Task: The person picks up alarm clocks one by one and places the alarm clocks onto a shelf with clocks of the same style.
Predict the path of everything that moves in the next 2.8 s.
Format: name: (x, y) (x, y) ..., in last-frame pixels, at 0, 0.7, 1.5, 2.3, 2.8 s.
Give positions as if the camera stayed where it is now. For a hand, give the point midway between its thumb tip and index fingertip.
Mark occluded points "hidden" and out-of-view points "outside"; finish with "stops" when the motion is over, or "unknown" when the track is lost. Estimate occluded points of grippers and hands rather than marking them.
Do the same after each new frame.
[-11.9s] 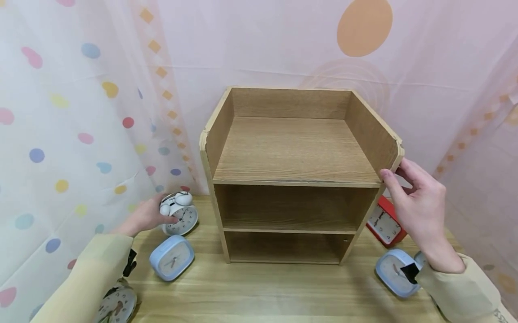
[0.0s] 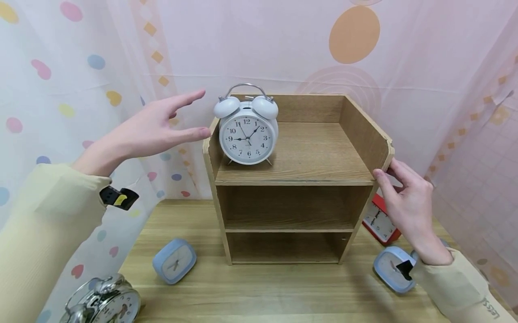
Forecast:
left hand: (198, 110) (165, 136) (137, 177) (123, 206) (109, 233)

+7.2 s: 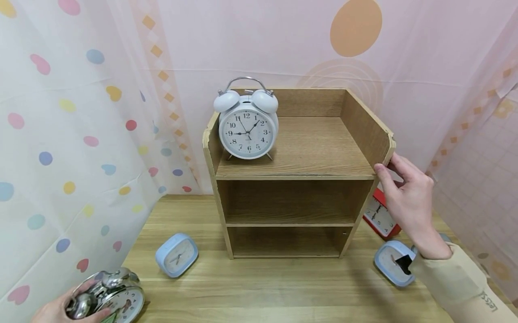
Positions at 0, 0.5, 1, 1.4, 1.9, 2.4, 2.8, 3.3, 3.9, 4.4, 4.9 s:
silver twin-bell alarm clock: hidden hidden hidden (118, 273) (137, 256) (158, 245) (172, 237) (192, 226) (219, 215) (240, 203) (257, 189)

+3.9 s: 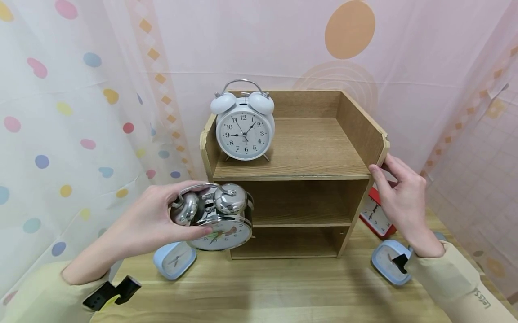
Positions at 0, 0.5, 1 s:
silver twin-bell alarm clock: (217, 216) (238, 204) (254, 189)
left hand: (203, 209) (223, 197) (240, 182)

